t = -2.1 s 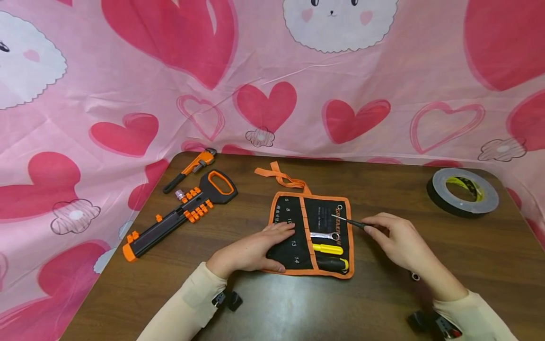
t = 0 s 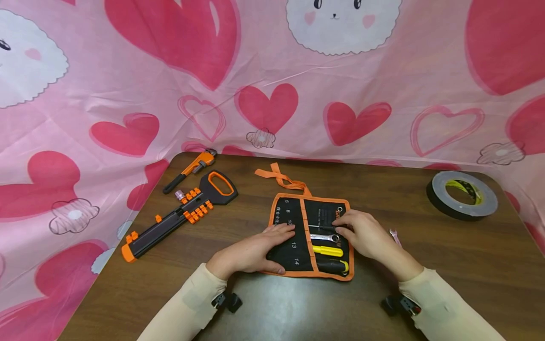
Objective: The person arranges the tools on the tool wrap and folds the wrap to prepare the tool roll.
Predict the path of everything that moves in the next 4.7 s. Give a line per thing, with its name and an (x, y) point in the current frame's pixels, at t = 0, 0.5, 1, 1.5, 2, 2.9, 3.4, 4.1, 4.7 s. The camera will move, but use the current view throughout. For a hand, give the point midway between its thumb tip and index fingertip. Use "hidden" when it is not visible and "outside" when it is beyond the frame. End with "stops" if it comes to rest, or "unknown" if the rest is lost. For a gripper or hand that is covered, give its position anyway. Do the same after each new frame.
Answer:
small black screwdriver: (328, 228) (325, 228) (321, 228) (317, 228) stops
right hand: (335, 229) (333, 228) (327, 228) (324, 227) (321, 226) (315, 226) (315, 225) (331, 222) (345, 222)

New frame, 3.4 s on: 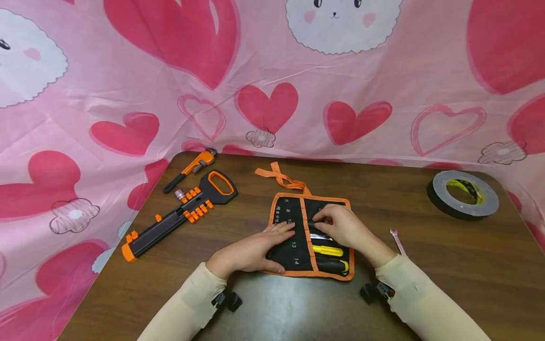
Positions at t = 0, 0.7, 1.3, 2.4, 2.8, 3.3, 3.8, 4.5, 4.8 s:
right hand: (315, 225) (331, 222) (345, 222) (367, 230) (377, 234) (392, 241) (407, 253) (411, 264) (410, 265)

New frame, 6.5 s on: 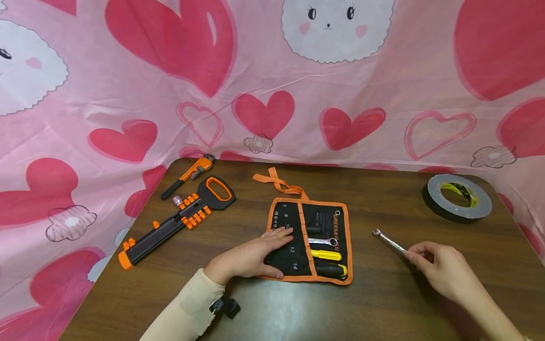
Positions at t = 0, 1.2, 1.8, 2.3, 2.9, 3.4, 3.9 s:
small silver combination wrench: (397, 246) (386, 238) (381, 235) (376, 232) (365, 229) (358, 227) (350, 223)
right hand: (411, 257) (401, 248) (397, 240) (389, 235) (376, 233) (367, 233) (359, 227)

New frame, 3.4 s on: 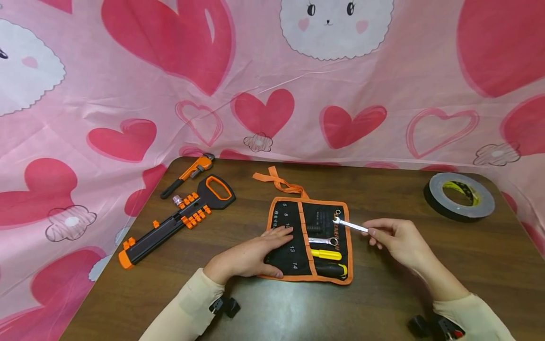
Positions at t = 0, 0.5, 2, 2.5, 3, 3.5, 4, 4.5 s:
small silver combination wrench: (358, 227) (350, 223) (331, 219) (325, 220) (322, 220) stops
right hand: (367, 232) (360, 227) (338, 221) (333, 222) stops

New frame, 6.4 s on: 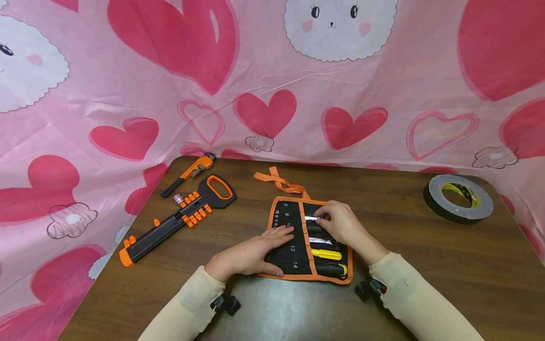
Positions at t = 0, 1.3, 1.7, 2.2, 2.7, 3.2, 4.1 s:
right hand: (316, 221) (317, 218) (336, 209) (344, 213) (352, 226) (355, 235) (346, 265)

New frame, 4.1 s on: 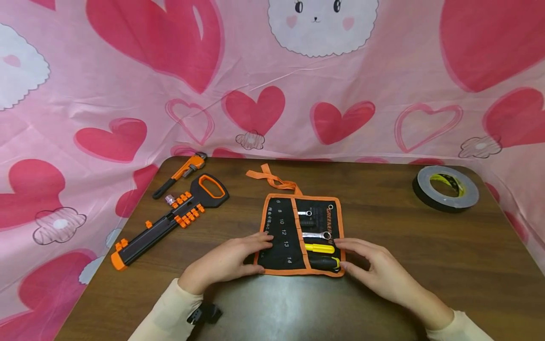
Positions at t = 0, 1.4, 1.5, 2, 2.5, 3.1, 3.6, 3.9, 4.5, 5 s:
left hand: (269, 261) (262, 266) (263, 263) (264, 249) (264, 245) (268, 239) (268, 244) (270, 244) stops
right hand: (337, 258) (333, 272) (332, 271) (334, 263) (335, 257) (335, 250) (336, 247) (335, 245) (334, 242) (327, 250)

